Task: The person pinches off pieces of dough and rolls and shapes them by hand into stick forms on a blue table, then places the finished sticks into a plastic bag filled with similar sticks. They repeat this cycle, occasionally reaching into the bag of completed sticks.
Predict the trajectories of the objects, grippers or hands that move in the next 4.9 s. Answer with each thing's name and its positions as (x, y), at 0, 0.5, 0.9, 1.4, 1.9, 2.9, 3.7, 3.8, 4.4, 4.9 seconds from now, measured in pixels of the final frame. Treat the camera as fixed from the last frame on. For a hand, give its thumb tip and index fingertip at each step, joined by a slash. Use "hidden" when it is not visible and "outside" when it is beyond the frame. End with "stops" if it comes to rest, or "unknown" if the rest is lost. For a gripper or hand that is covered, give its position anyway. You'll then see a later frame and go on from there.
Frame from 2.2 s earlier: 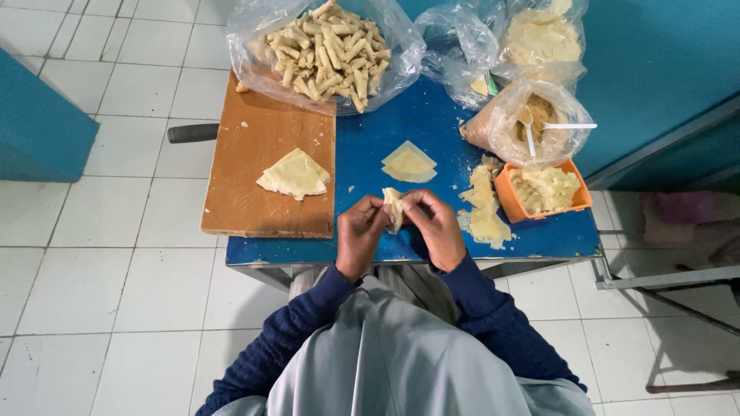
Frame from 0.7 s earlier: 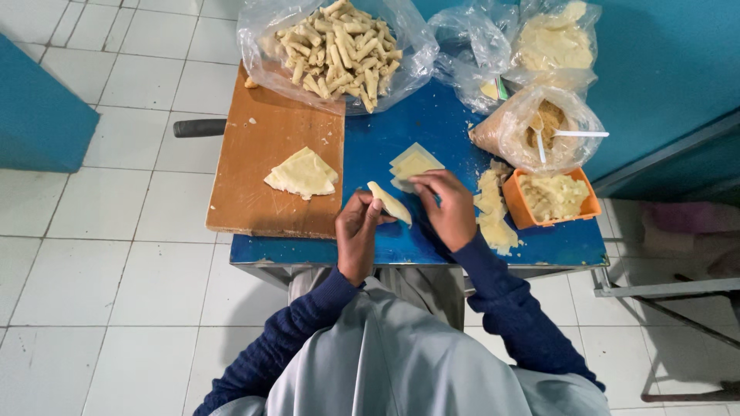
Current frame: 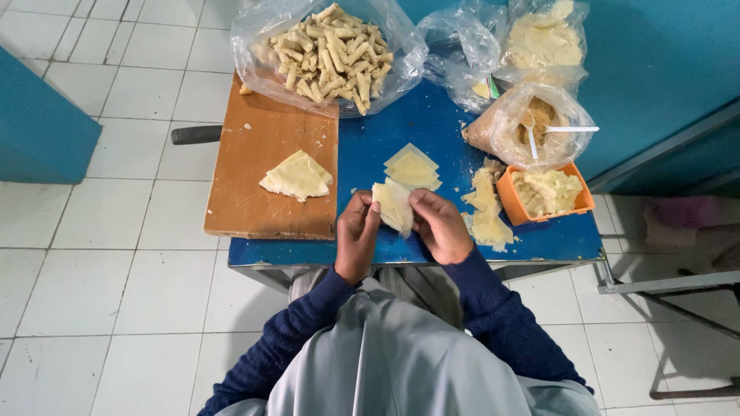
thin pale dough wrapper: (390, 205) (376, 200) (383, 201) (394, 207) (387, 212) (378, 207) (381, 214) (381, 216) (395, 204) (406, 201)
thin pale dough wrapper: (400, 209) (408, 178) stops
torn dough wrapper piece: hidden hidden hidden hidden hidden hidden (454, 200) (476, 202) (485, 207) (485, 207)
left hand: (377, 202)/(379, 208) (359, 199)/(367, 198) (376, 203)/(371, 201) (382, 206)/(387, 210) (366, 200)/(372, 206) (372, 206)/(368, 208) (373, 218)/(363, 221) (378, 220)/(366, 222) (392, 207)/(379, 185) (399, 203)/(391, 168)
right hand: (415, 197)/(409, 198) (421, 178)/(417, 174) (412, 198)/(407, 188) (414, 193)/(407, 194) (433, 179)/(415, 178) (420, 203)/(412, 194) (465, 193)/(460, 189) (489, 195)/(483, 186) (422, 202)/(424, 198) (417, 196)/(426, 185)

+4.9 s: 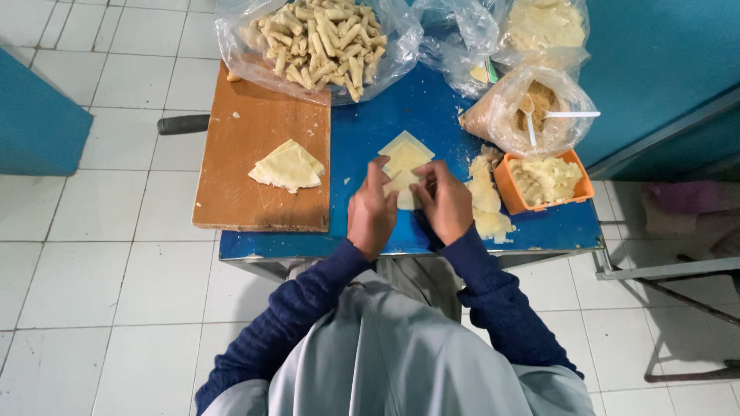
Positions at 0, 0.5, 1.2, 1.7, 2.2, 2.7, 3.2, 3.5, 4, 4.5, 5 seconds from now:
left hand: (395, 192)/(386, 156) (406, 221)/(406, 194) (400, 218)/(403, 196) (401, 219)/(403, 195) (400, 212)/(397, 179) (400, 213)/(397, 181) (405, 212)/(397, 186) (405, 210)/(394, 185) (402, 210)/(392, 185) (402, 197)/(394, 163) (402, 195)/(394, 160)
right hand: (413, 185)/(423, 174) (419, 185)/(426, 164) (516, 216)/(528, 207) (512, 214)/(527, 201) (438, 197)/(405, 171) (443, 194)/(404, 176) (439, 173)/(406, 151) (487, 184)/(470, 160) (510, 214)/(522, 203) (444, 179)/(418, 154) (446, 158)/(413, 136)

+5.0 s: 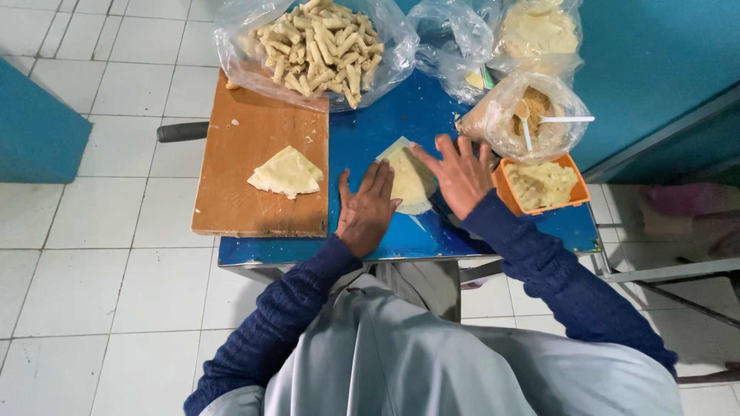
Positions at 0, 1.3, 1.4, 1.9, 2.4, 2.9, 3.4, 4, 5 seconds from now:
white plastic spoon: (526, 127) (526, 127) (526, 127) (526, 123) (522, 136) (539, 134) (429, 200) (422, 202) (537, 132)
left hand: (400, 200)/(392, 166) (402, 197)/(393, 163) (400, 197)/(392, 165) (392, 201)/(379, 185) (387, 202)/(383, 192) (383, 199)/(387, 185) (383, 200)/(386, 177) (384, 202)/(392, 173) (387, 198)/(395, 172)
right hand: (444, 163)/(411, 142) (436, 149)/(413, 127) (457, 157)/(437, 145) (523, 131)/(534, 111) (535, 140)/(531, 129) (555, 146)/(547, 136) (457, 211)/(448, 201) (458, 220)/(444, 206) (429, 204)/(435, 199)

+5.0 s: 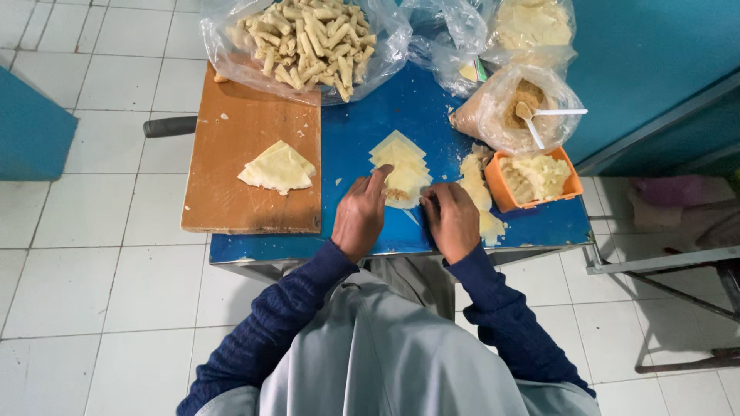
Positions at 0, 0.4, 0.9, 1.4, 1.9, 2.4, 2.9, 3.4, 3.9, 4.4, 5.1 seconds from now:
thin pale dough wrapper: (401, 194) (401, 197) (402, 192) (399, 192) (400, 187) (399, 185) (401, 168) (362, 61) hidden hidden hidden
left hand: (381, 192)/(388, 166) (391, 195)/(395, 167) (396, 203)/(398, 191) (396, 191)/(396, 187) (396, 184)/(394, 184) (390, 187)/(392, 177) (392, 212)/(398, 194) (397, 215)/(402, 194) (395, 213)/(400, 193) (392, 215)/(399, 193) (383, 194)/(373, 179)
right hand: (424, 198)/(429, 194) (415, 205)/(410, 188) (413, 192)/(413, 188) (404, 196)/(404, 190) (403, 190)/(405, 183) (410, 194)/(403, 182) (421, 163)/(398, 126) (378, 39)/(377, 1) (540, 113)/(544, 112) (544, 131)/(548, 125) (556, 143)/(551, 135)

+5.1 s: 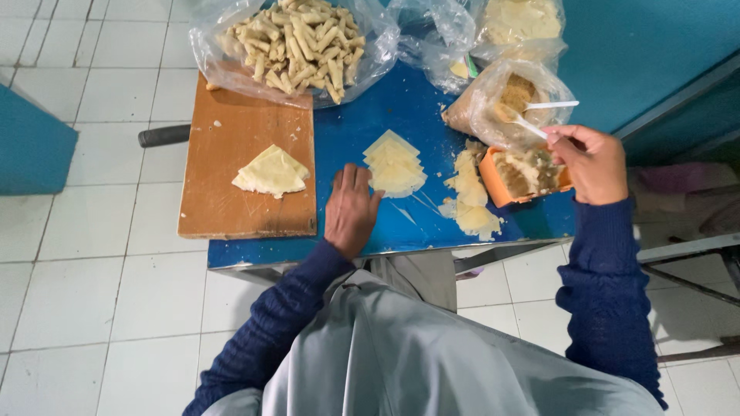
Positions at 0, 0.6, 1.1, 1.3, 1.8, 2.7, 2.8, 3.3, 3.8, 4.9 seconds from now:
white plastic spoon: (525, 124) (419, 181) (424, 176) (507, 146) (516, 123) stops
left hand: (380, 194)/(369, 180) (379, 190)/(370, 180) (372, 183)/(370, 181) (375, 180)/(374, 180) (378, 189)/(379, 171) (396, 192)/(389, 169) (397, 200)/(392, 171) (392, 168)/(394, 166) (399, 183)/(394, 177) (376, 205)/(390, 181)
right hand: (550, 136)/(545, 128) (444, 185)/(439, 180) (459, 179)/(453, 173) (530, 162)/(530, 155) (426, 183)/(425, 173) (409, 190)/(407, 182) (408, 184)/(410, 180) (400, 173)/(398, 166) (398, 183)/(401, 176) (409, 175)/(391, 154)

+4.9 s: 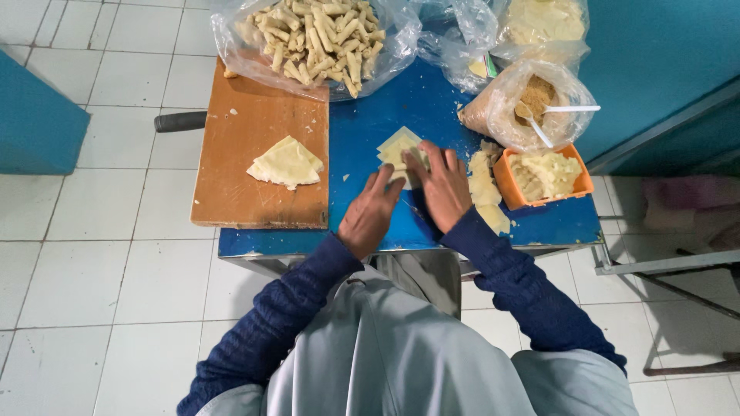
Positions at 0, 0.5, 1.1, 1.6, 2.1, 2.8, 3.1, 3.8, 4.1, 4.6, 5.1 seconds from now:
white plastic spoon: (534, 125) (534, 125) (534, 125) (534, 125) (533, 126) (539, 127) (536, 127) (427, 170) (427, 174) (552, 118) (538, 122)
thin pale dough wrapper: (406, 168) (400, 150) (420, 131) hidden hidden hidden hidden hidden hidden hidden hidden
left hand: (386, 201)/(402, 178) (398, 204)/(406, 182) (401, 210)/(406, 185) (400, 212)/(406, 185) (394, 188)/(383, 171) (386, 176)/(385, 174) (388, 176)/(388, 171) (392, 170)/(390, 170) (401, 169)/(394, 167) (401, 190)/(402, 171) (403, 191)/(402, 166)
right hand: (421, 173)/(403, 151) (402, 156)/(387, 117) (411, 116)/(400, 100) (458, 31)/(443, 13) (540, 132)/(544, 121) (558, 134)/(545, 123) (559, 136)/(545, 128) (453, 173)/(441, 166) (459, 185)/(445, 173) (568, 129)/(564, 115) (436, 175)/(439, 167)

